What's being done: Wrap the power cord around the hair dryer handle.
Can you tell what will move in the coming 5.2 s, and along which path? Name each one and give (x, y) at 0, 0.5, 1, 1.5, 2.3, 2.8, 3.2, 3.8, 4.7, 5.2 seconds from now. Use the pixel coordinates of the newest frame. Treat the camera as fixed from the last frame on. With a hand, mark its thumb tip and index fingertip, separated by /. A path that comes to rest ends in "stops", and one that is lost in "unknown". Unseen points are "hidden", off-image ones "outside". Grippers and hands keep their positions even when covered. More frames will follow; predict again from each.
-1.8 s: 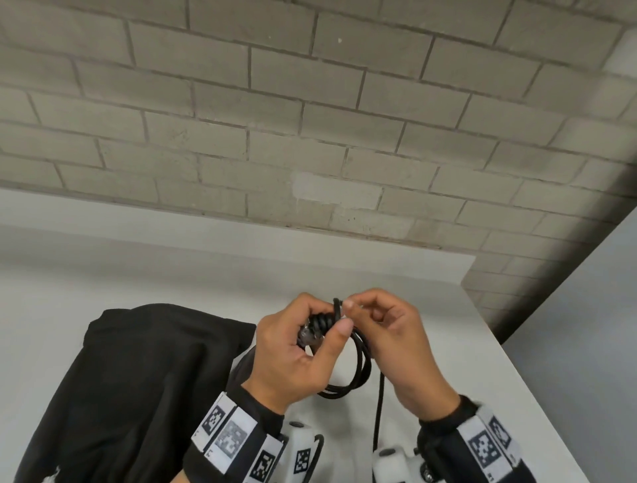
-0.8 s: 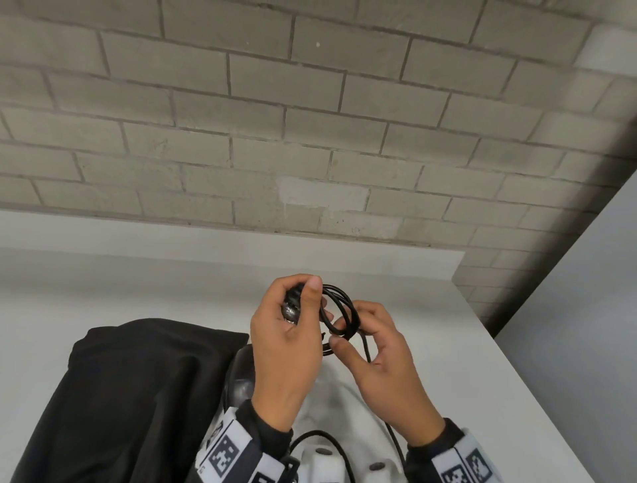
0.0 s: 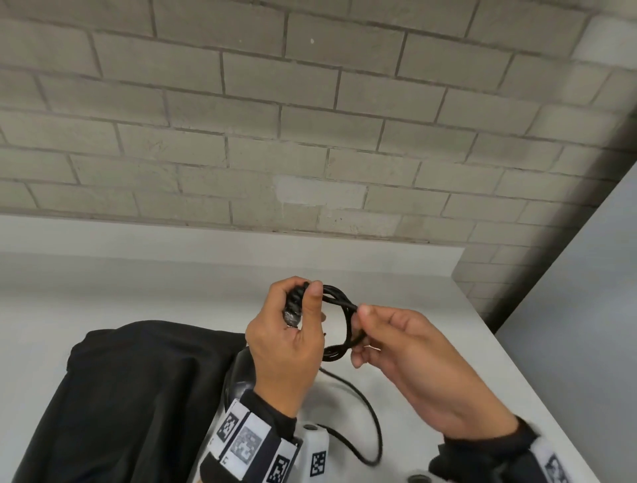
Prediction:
black hair dryer: (241, 375) (239, 373) (236, 371) (239, 372) (234, 374) (240, 372) (241, 376) (290, 358) (305, 366) (274, 380)
black power cord: (340, 317) (349, 331) (345, 327) (347, 328) (328, 323) (332, 327) (348, 335) (326, 317) (333, 325) (347, 345)
left hand: (316, 287)/(313, 286) (330, 296)/(323, 286) (306, 283)/(304, 284) (306, 286)/(307, 288) (291, 278)/(293, 280) (302, 285)/(302, 287) (313, 287)/(313, 290) (276, 275)/(280, 279) (303, 291)/(303, 290) (354, 331)/(333, 314)
right hand: (360, 306)/(354, 337) (377, 292)/(369, 322) (323, 396)/(323, 370) (335, 405)/(327, 388) (408, 400)/(431, 409) (319, 387)/(316, 385) (412, 444)/(391, 416) (439, 423)/(408, 386) (345, 340)/(343, 331) (335, 279)/(333, 282)

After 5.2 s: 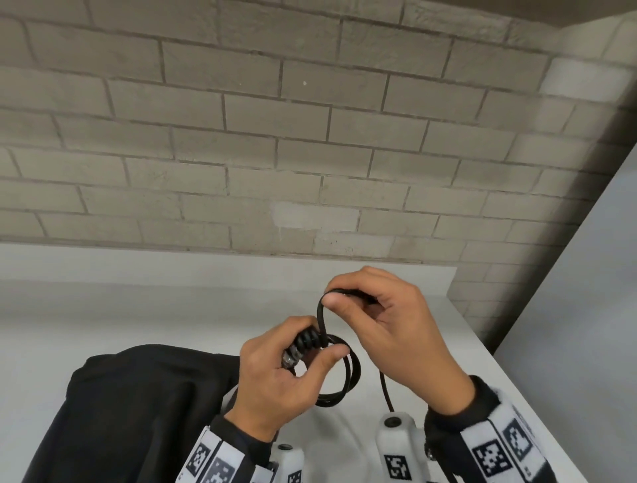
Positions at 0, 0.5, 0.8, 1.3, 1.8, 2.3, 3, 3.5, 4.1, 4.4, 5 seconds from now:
black hair dryer: (270, 394) (234, 409) (239, 407) (248, 406) (242, 400) (241, 403) (291, 397) (239, 398) (296, 385) (244, 400) (244, 399)
black power cord: (338, 359) (341, 361) (344, 351) (345, 338) (346, 357) (346, 369) (332, 352) (338, 352) (326, 349) (341, 362) (348, 367)
left hand: (345, 345)/(326, 331) (322, 332)/(318, 332) (326, 321)/(331, 327) (336, 324)/(336, 321) (327, 322)/(331, 309) (334, 329)/(329, 326) (305, 305)/(301, 306) (315, 308)/(314, 307) (301, 306)/(303, 303) (325, 318)/(327, 316) (331, 323)/(331, 324)
right hand: (326, 297)/(324, 300) (338, 345)/(325, 355) (331, 371)/(334, 371) (348, 358)/(345, 348) (351, 340)/(353, 366) (360, 333)/(352, 361) (458, 366)/(412, 364) (314, 410)/(331, 389) (423, 438)/(393, 436) (320, 410)/(319, 390) (371, 449)/(354, 446)

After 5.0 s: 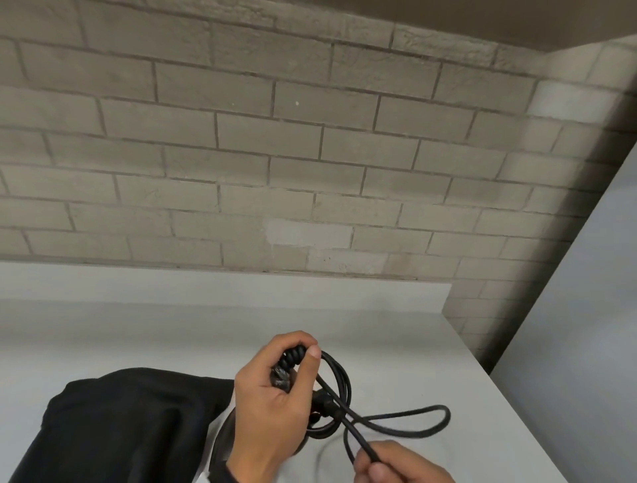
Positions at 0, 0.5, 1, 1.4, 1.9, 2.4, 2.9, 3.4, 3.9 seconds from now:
black hair dryer: (224, 438) (209, 441) (214, 443) (211, 441) (219, 450) (218, 451) (223, 442) (295, 439) (302, 447)
black power cord: (336, 400) (323, 396) (327, 402) (329, 385) (345, 410) (335, 393) (338, 384) (331, 379) (343, 391)
left hand: (319, 352)/(319, 353) (294, 347)/(298, 344) (307, 348)/(307, 346) (310, 351)/(309, 343) (343, 391)/(332, 369) (309, 357)/(315, 346) (309, 346)/(316, 349) (301, 350)/(307, 339) (335, 370)/(319, 328)

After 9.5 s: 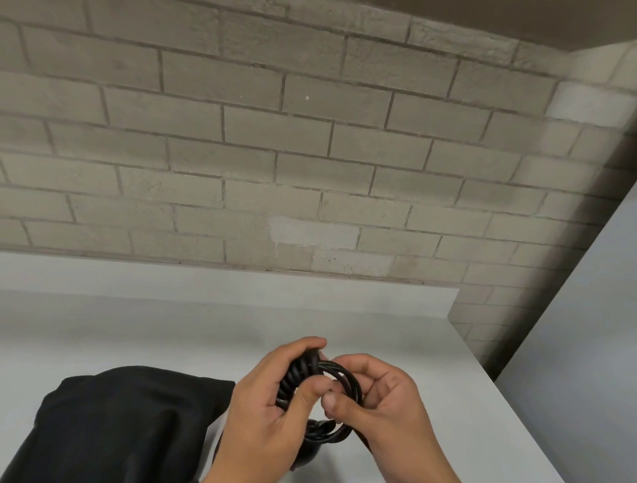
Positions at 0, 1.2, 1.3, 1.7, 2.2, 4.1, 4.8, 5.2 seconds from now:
black hair dryer: (305, 452) (282, 454) (284, 453) (286, 430) (285, 436) hidden hidden (277, 451)
black power cord: (343, 388) (323, 387) (326, 386) (316, 367) (327, 383) hidden hidden (312, 379)
left hand: (328, 376)/(324, 340) (322, 371)/(313, 337) (313, 367)/(309, 342) (300, 345)/(296, 334) (300, 347)/(295, 345) unknown
right hand: (320, 418)/(321, 379) (326, 383)/(324, 390) (326, 380)/(332, 391) (312, 418)/(311, 396) (393, 391)/(340, 389) unknown

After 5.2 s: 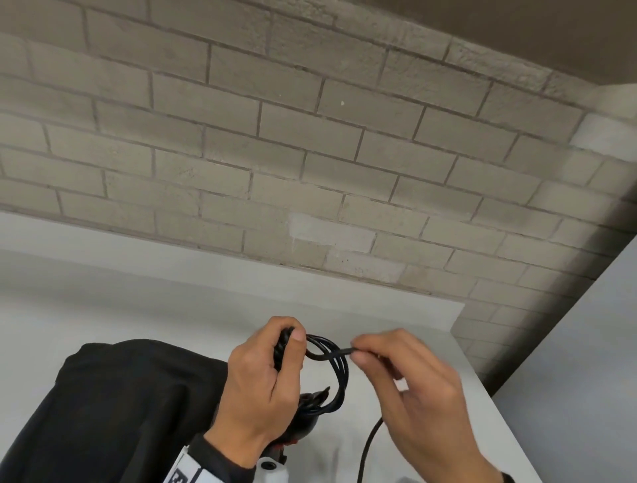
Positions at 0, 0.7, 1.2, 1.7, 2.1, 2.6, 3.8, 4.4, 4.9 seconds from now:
black hair dryer: (300, 424) (296, 445) (296, 429) (314, 405) (310, 413) (316, 414) (324, 440) (336, 450) (327, 442)
black power cord: (336, 364) (343, 391) (334, 373) (334, 349) (333, 354) (347, 356) (364, 354) (355, 376) (347, 365)
left hand: (298, 334)/(308, 341) (321, 350)/(312, 366) (299, 327)/(315, 337) (313, 318)/(327, 337) (313, 326)/(314, 313) (337, 339)/(328, 323) (334, 328)/(326, 329) (324, 334)/(315, 336) (328, 329)/(317, 331)
right hand: (358, 352)/(352, 349) (331, 325)/(330, 333) (320, 414)/(315, 391) (332, 371)/(335, 360) (334, 366)/(336, 358) (362, 355)/(359, 356) (361, 403)/(364, 402) (418, 469)/(441, 441) (327, 415)/(333, 397)

